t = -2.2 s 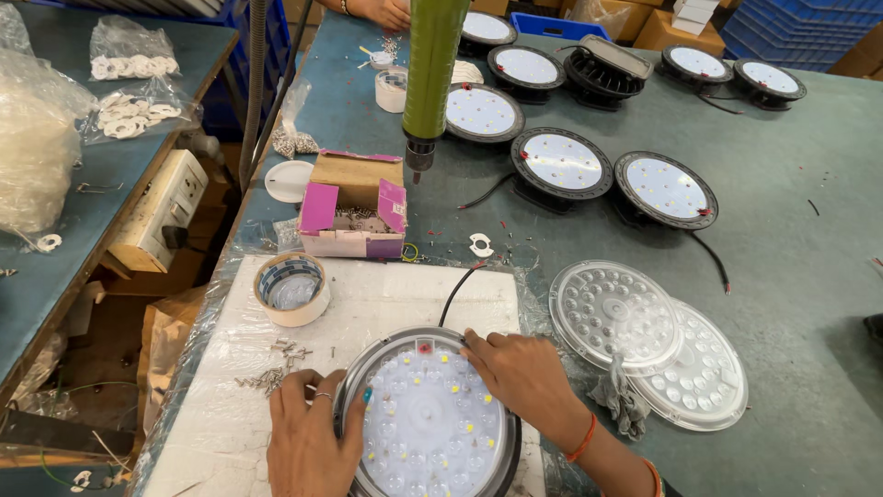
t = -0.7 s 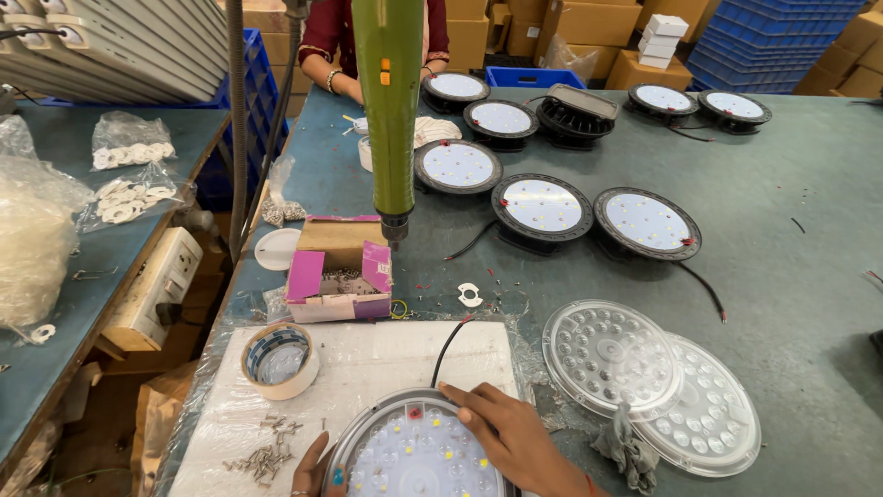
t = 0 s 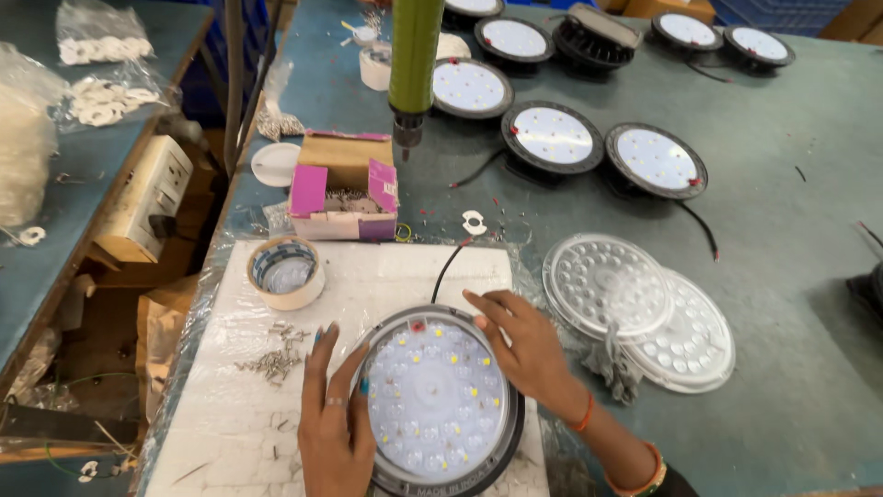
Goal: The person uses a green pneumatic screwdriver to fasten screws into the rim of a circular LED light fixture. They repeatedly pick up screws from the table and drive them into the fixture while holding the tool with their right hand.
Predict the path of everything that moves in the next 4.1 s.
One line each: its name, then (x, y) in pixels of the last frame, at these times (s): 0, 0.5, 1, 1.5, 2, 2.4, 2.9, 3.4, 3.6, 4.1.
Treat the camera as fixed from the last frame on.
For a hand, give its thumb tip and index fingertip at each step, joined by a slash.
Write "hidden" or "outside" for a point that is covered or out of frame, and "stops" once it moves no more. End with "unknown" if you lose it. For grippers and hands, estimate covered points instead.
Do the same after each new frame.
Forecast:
round LED light fixture with clear lens cover: (433, 398) (420, 393) (427, 405) (429, 398) (437, 399) (434, 392) (432, 390) (435, 390) (436, 385) (442, 382)
left hand: (352, 398)/(360, 348) (417, 381)/(418, 332) (362, 373)/(367, 327) (399, 382)/(393, 335) (406, 385)/(401, 334) (352, 370)/(342, 327) (365, 368)/(351, 328) (370, 365)/(359, 327) (370, 369)/(365, 329) (371, 367)/(365, 334)
right hand: (479, 318)/(468, 296) (439, 344)/(427, 304) (476, 332)/(462, 309) (473, 325)/(460, 307) (475, 344)/(464, 309) (494, 333)/(488, 307) (470, 344)/(458, 306) (418, 388)/(408, 325) (419, 385)/(408, 323) (488, 335)/(473, 321)

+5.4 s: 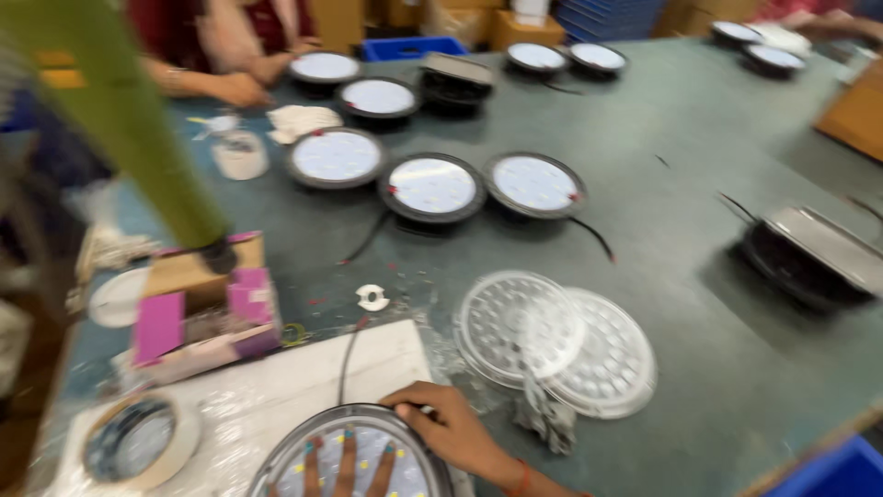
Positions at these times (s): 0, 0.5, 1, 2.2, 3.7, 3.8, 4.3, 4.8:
round LED light fixture with clear lens cover: (352, 463) (360, 462) outside outside outside outside outside outside
left hand: (393, 463)/(376, 417) (391, 448)/(384, 410) outside outside outside/(394, 458) outside/(395, 458) outside/(401, 465) outside/(371, 445)
right hand: (400, 409)/(386, 404) (403, 409)/(391, 403) (397, 436)/(379, 410) outside (407, 412)/(387, 405) (405, 415)/(386, 410) (407, 417)/(393, 415) (407, 415)/(393, 427)

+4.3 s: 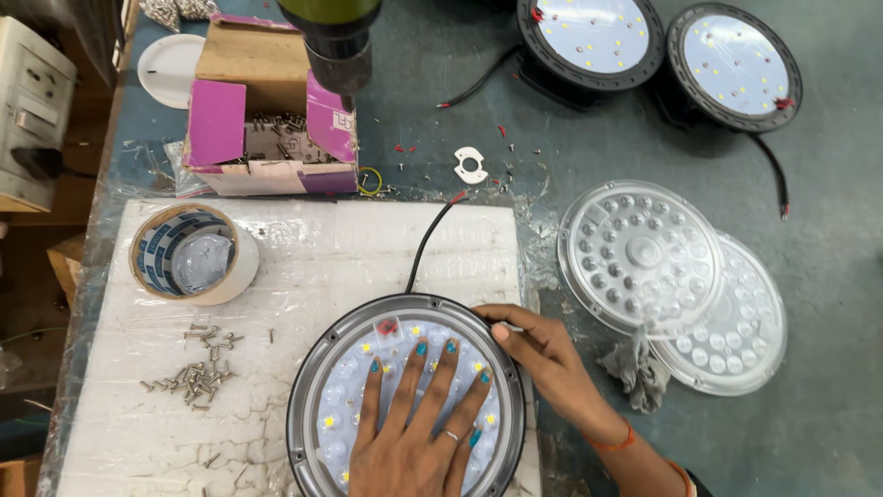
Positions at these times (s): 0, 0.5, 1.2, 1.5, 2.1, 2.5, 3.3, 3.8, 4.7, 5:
round LED light fixture with clear lens cover: (407, 407) (407, 392) (403, 376) (408, 384) (409, 389) (414, 381) (395, 460) stops
green pneumatic screwdriver: (335, 34) (335, 34) (335, 34) (335, 34) (335, 34) (335, 34) (335, 34) outside outside (450, 36)
left hand: (470, 438)/(481, 381) (472, 419)/(452, 351) (448, 394)/(458, 355) (451, 393)/(462, 353) (324, 374)/(326, 335) (334, 376)/(331, 341) (254, 389)/(253, 361) (236, 371)/(229, 359) (267, 351)/(266, 341) (274, 341)/(268, 337)
right hand: (495, 330)/(474, 318) (492, 325)/(468, 328) (487, 356)/(467, 325) (494, 361)/(477, 338) (493, 358)/(466, 326) (491, 358)/(472, 331) (502, 388)/(502, 329) unknown

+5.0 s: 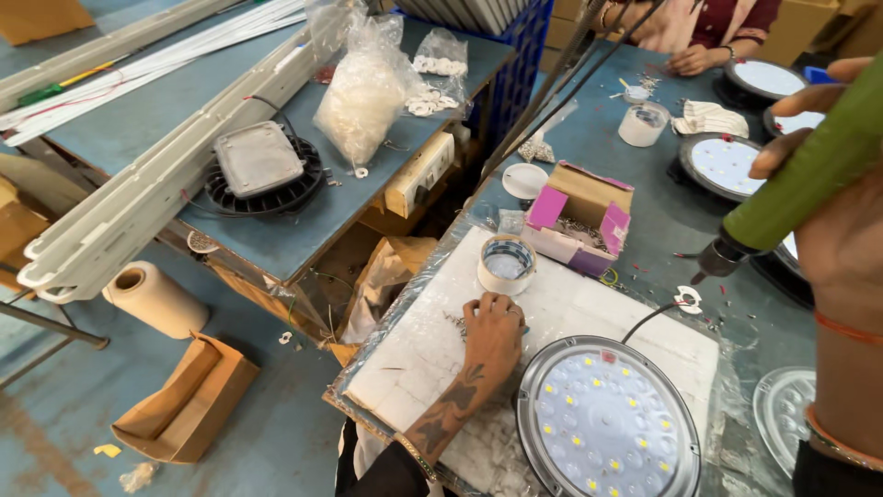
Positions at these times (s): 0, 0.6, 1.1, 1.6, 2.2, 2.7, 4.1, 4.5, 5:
green pneumatic screwdriver: (807, 177) (844, 170) (832, 208) (842, 216) (820, 226) (831, 231) (821, 249) (832, 255) (823, 261)
small metal screw: hidden hidden (619, 356) (617, 359) (620, 360) (625, 361) (631, 357) (649, 359) hidden
left hand: (522, 329)/(522, 323) (587, 351)/(570, 335) (608, 357)/(583, 341) (605, 359)/(581, 341) (606, 361)/(585, 344) (611, 364)/(592, 345) (626, 363)/(618, 340) (643, 370)/(647, 336) (659, 370)/(661, 324)
right hand: outside/(845, 105) outside/(808, 168) outside/(754, 233) outside/(759, 239) outside/(753, 245) outside/(761, 248) outside/(740, 256) outside/(750, 268) (865, 301)/(749, 269)

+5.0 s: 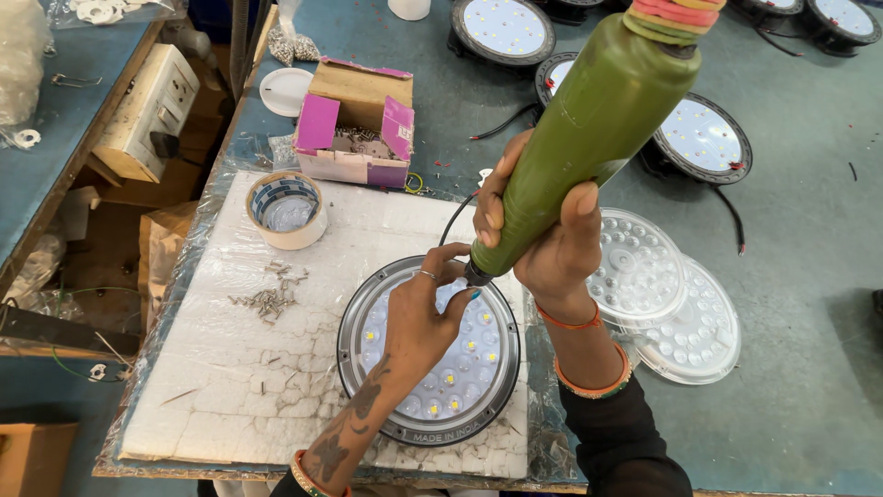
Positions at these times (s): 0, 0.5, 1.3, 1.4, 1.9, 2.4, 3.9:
green pneumatic screwdriver: (577, 145) (594, 140) (624, 158) (629, 162) (611, 186) (586, 193) (624, 227)
left hand: (472, 292)/(462, 247) (462, 295)/(462, 280) (463, 300)/(464, 293) (453, 296)/(454, 289) (456, 333)/(462, 318) (451, 331)/(449, 309) (507, 352)/(502, 302)
right hand: (601, 195)/(509, 175) (614, 193)/(522, 170) (643, 217)/(544, 189) (651, 223)/(549, 193) (639, 245)/(525, 213) (610, 260)/(500, 225) (631, 282)/(561, 231)

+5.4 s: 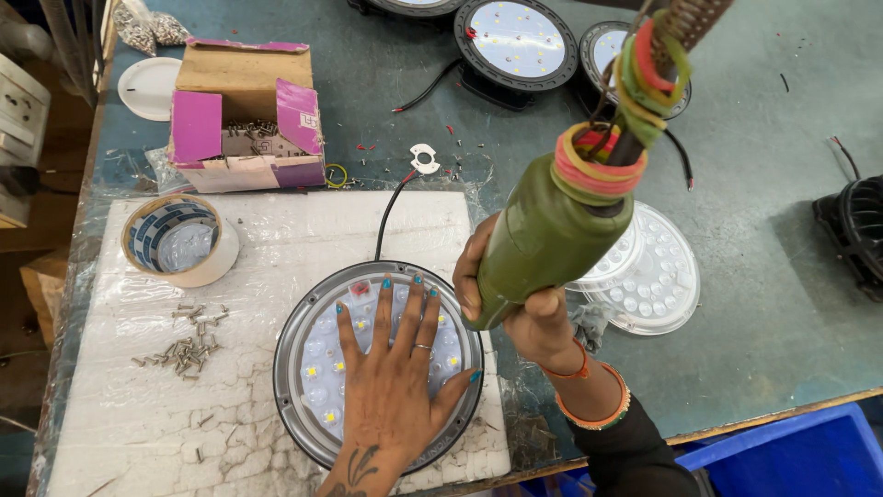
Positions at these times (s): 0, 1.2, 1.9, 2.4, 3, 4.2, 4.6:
green pneumatic screwdriver: (545, 235) (523, 256) (550, 271) (667, 236) (632, 218) (546, 346) (499, 380)
left hand: (469, 371)/(429, 294) (464, 372)/(436, 304) (463, 356)/(463, 321) (434, 367)/(441, 356) (444, 420)/(444, 403) (377, 411)/(375, 397) (380, 414)/(373, 385)
right hand: (548, 305)/(477, 253) (531, 319)/(469, 261) (573, 336)/(491, 271) (697, 304)/(582, 227) (660, 286)/(559, 215) (588, 444)/(460, 336) (543, 487)/(412, 358)

